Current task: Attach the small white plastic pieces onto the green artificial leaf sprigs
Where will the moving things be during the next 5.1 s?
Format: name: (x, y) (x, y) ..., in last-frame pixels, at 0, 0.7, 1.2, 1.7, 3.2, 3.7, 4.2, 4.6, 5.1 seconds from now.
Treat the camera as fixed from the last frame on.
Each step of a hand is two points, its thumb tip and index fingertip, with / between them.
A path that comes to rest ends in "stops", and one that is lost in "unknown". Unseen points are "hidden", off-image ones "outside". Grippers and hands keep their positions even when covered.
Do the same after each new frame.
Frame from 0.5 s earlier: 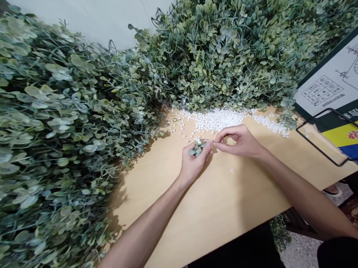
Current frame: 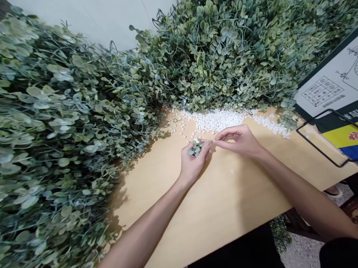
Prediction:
green leaf sprig with white tips: (196, 147) (198, 148) (198, 147) (198, 147) (201, 144) (318, 260) hidden hidden hidden
left hand: (211, 140)/(211, 147) (212, 140)/(210, 147) (212, 140)/(209, 148) (211, 140)/(209, 150) (215, 146)/(206, 132) (214, 148)/(218, 146) (216, 146)/(213, 139) (216, 144)/(215, 147) (214, 143)/(217, 145)
right hand: (216, 144)/(216, 142) (216, 144)/(216, 142) (213, 144)/(214, 140) (211, 143)/(214, 139) (216, 144)/(223, 135) (316, 218)/(303, 181) (165, 143)/(160, 142) (162, 129)/(154, 130) (155, 73)/(143, 78)

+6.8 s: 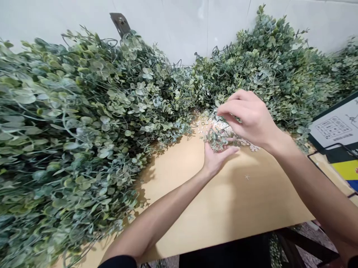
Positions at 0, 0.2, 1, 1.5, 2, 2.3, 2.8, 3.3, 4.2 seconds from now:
green artificial leaf sprig: (215, 138) (212, 141) (196, 136) stops
green artificial leaf sprig: hidden (249, 144) (249, 144) (246, 144) (246, 156) (228, 149) (230, 141) (241, 151) (239, 154)
left hand: (239, 148)/(224, 135) (222, 137)/(217, 137) (197, 131)/(212, 133) (221, 133)/(218, 137) (242, 163)/(241, 154) (238, 151)/(233, 145) (228, 137)/(225, 137) (238, 147)/(233, 142) (238, 147)/(232, 148)
right hand: (226, 112)/(216, 117) (229, 113)/(219, 118) (243, 115)/(235, 116) (251, 145)/(247, 144) (256, 126)/(251, 127) (232, 116)/(226, 116) (257, 136)/(251, 137) (254, 133)/(248, 132) (249, 136)/(242, 135)

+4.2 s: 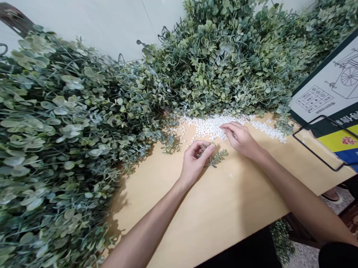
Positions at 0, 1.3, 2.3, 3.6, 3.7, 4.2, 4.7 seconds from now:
small white plastic piece: (221, 128) (215, 146) (215, 147) (215, 146) (215, 147) (215, 150) (216, 149)
right hand: (227, 130)/(219, 130) (215, 155)/(216, 144) (214, 154)/(214, 148) (215, 156)/(217, 144) (215, 156)/(217, 144) (216, 158)/(218, 147) (217, 160)/(219, 148)

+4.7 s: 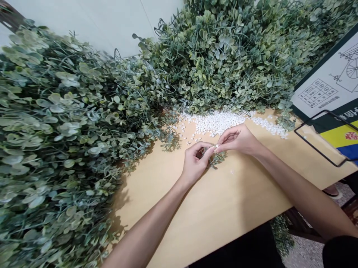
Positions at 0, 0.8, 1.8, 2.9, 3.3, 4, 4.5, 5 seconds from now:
green artificial leaf sprig: (214, 156) (213, 155) (215, 156) (203, 150) (204, 150) (204, 150) (205, 150) (207, 152)
small white plastic piece: (216, 146) (215, 145) hidden (200, 140) (200, 141) (199, 143) (201, 139) (202, 143)
left hand: (216, 147)/(215, 150) (215, 146)/(213, 149) (231, 166)/(221, 152) (214, 147)/(201, 141) (214, 146)/(205, 147) (215, 148)/(202, 153) (214, 146)/(210, 141) (211, 143)/(211, 149)
right hand: (217, 156)/(219, 144) (216, 154)/(217, 143) (218, 144)/(213, 144) (215, 140)/(218, 134) (216, 145)/(218, 134) (217, 147)/(218, 136) stops

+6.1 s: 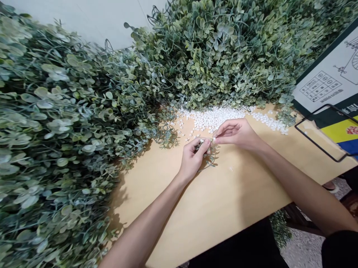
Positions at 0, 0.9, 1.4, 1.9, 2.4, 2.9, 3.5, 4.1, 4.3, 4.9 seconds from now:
green artificial leaf sprig: (207, 151) (207, 152) (207, 152) (207, 151) (207, 151) (206, 151) (206, 152) (206, 151) (206, 152) (198, 145)
left hand: (211, 140)/(210, 150) (209, 140)/(209, 150) (209, 139)/(210, 147) (208, 139)/(209, 147) (210, 141)/(211, 148) (209, 140)/(210, 146) (209, 140)/(209, 146) (209, 140)/(210, 146) (210, 141)/(210, 147) (216, 145)/(200, 142)
right hand: (216, 147)/(218, 136) (216, 147)/(218, 136) (214, 149)/(218, 137) (213, 148)/(217, 137) (214, 149)/(217, 139) (212, 147)/(217, 139) (212, 148)/(216, 140) (212, 147)/(216, 139) (211, 147)/(217, 140) (228, 113)/(232, 113)

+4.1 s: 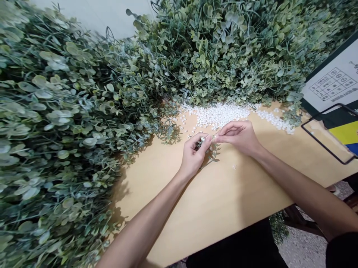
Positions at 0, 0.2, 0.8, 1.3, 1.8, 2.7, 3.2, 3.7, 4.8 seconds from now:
green artificial leaf sprig: (208, 149) (208, 149) (200, 142) (201, 142) (200, 142) (198, 142) (200, 141) (200, 141) (203, 143)
small white plastic piece: hidden hidden hidden hidden hidden hidden (217, 126) (217, 133) (218, 138)
left hand: (212, 137)/(212, 144) (213, 138)/(213, 144) (219, 143)/(202, 139) (214, 138)/(205, 134) (212, 137)/(209, 138) (211, 133)/(207, 142) (211, 134)/(208, 142) (211, 134)/(209, 143) (215, 138)/(212, 144)
right hand: (215, 145)/(219, 136) (214, 145)/(220, 137) (233, 110)/(236, 110) (233, 127)/(227, 124) (228, 126)/(224, 127) (218, 134)/(212, 133) (222, 127)/(217, 126) (217, 135)/(217, 131) (216, 143)/(218, 133)

